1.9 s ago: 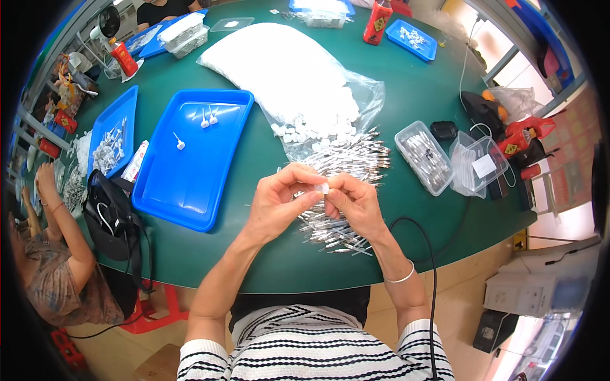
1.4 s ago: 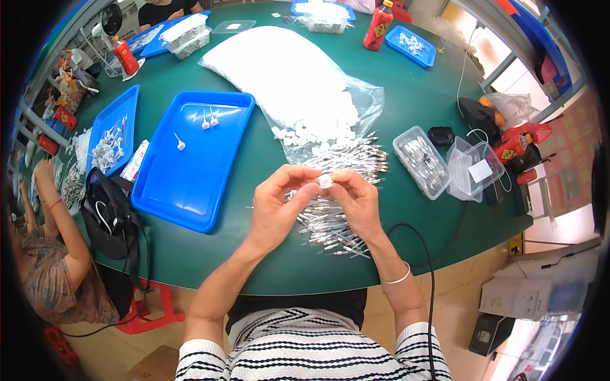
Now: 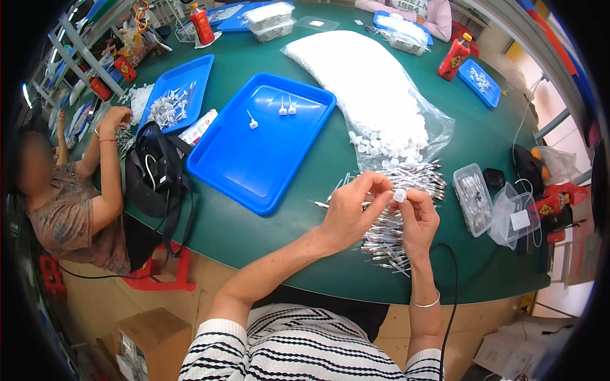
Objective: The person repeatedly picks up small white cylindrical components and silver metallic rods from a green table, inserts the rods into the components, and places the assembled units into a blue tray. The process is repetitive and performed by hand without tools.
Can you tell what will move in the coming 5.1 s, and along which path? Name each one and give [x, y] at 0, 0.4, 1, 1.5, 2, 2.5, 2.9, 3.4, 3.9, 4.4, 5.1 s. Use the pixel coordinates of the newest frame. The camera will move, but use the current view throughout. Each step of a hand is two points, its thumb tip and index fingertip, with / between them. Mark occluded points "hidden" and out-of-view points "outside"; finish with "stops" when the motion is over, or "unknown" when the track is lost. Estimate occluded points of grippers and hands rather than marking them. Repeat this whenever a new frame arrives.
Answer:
white cylindrical component with metal rod: [399, 195] [400, 195] [396, 196] [397, 197] [397, 197] [390, 200] stops
right hand: [403, 200]/[403, 195] [400, 202]/[400, 196] [397, 203]/[395, 198] [398, 203]/[400, 197] [395, 204]/[399, 197] stops

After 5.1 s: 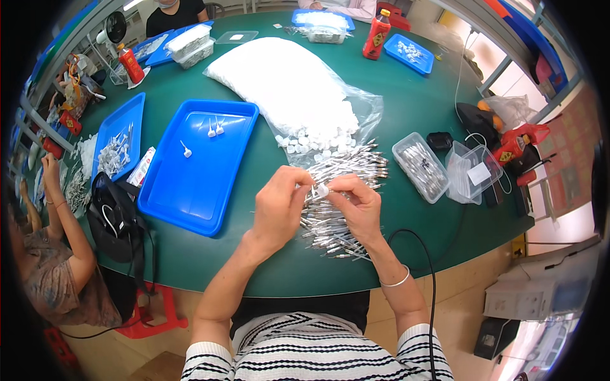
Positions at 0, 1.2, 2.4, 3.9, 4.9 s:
left hand: [305, 184]/[306, 178] [318, 192]/[320, 190] [311, 187]/[311, 188] [302, 185]/[309, 177] [311, 190]/[309, 183]

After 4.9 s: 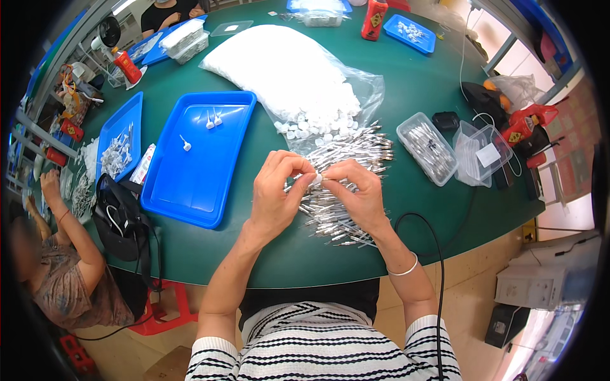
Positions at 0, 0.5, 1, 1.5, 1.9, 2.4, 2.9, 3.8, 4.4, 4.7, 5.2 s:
white cylindrical component with metal rod: [317, 178] [318, 177] [325, 175] [322, 179] [324, 179] [329, 181] [330, 181] [297, 160] [202, 143] stops
left hand: [311, 176]/[308, 169] [308, 175]/[307, 171] [306, 170]/[304, 169] [312, 173]/[312, 173] [312, 170]/[316, 172] [315, 178]/[318, 177] [318, 184]/[320, 177] [285, 159]/[282, 158] [259, 164]/[256, 151] [298, 164]/[296, 153] [312, 143]/[312, 139]

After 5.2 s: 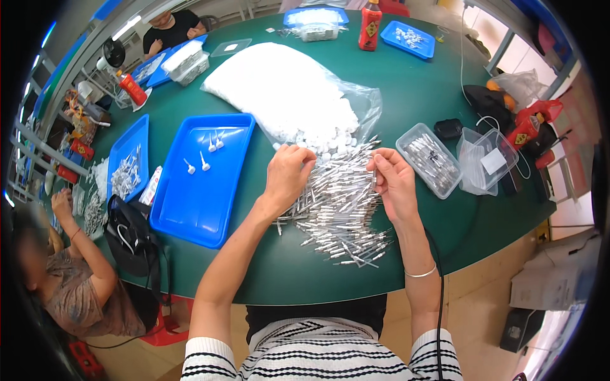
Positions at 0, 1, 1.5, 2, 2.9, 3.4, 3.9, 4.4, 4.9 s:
silver metallic rod: [375, 171] [374, 164] [375, 171] [325, 186] [326, 189] [315, 201] [319, 190] [313, 191] [313, 190]
white cylindrical component: hidden hidden hidden [314, 213] hidden hidden [288, 207] stops
left hand: [312, 163]/[312, 159] [313, 164]/[319, 160] [291, 169]/[296, 165] [312, 205]/[321, 204] [308, 202]/[316, 203] [306, 203]/[309, 207] [306, 198]/[307, 195] [303, 198]/[301, 195] [303, 198]/[301, 195]
right hand: [378, 157]/[374, 157] [385, 160]/[380, 155] [384, 161]/[379, 156] [331, 179]/[325, 173] [333, 185]/[326, 182] [320, 196]/[316, 191] [330, 187]/[325, 180] [325, 191]/[318, 183] [326, 190]/[317, 183]

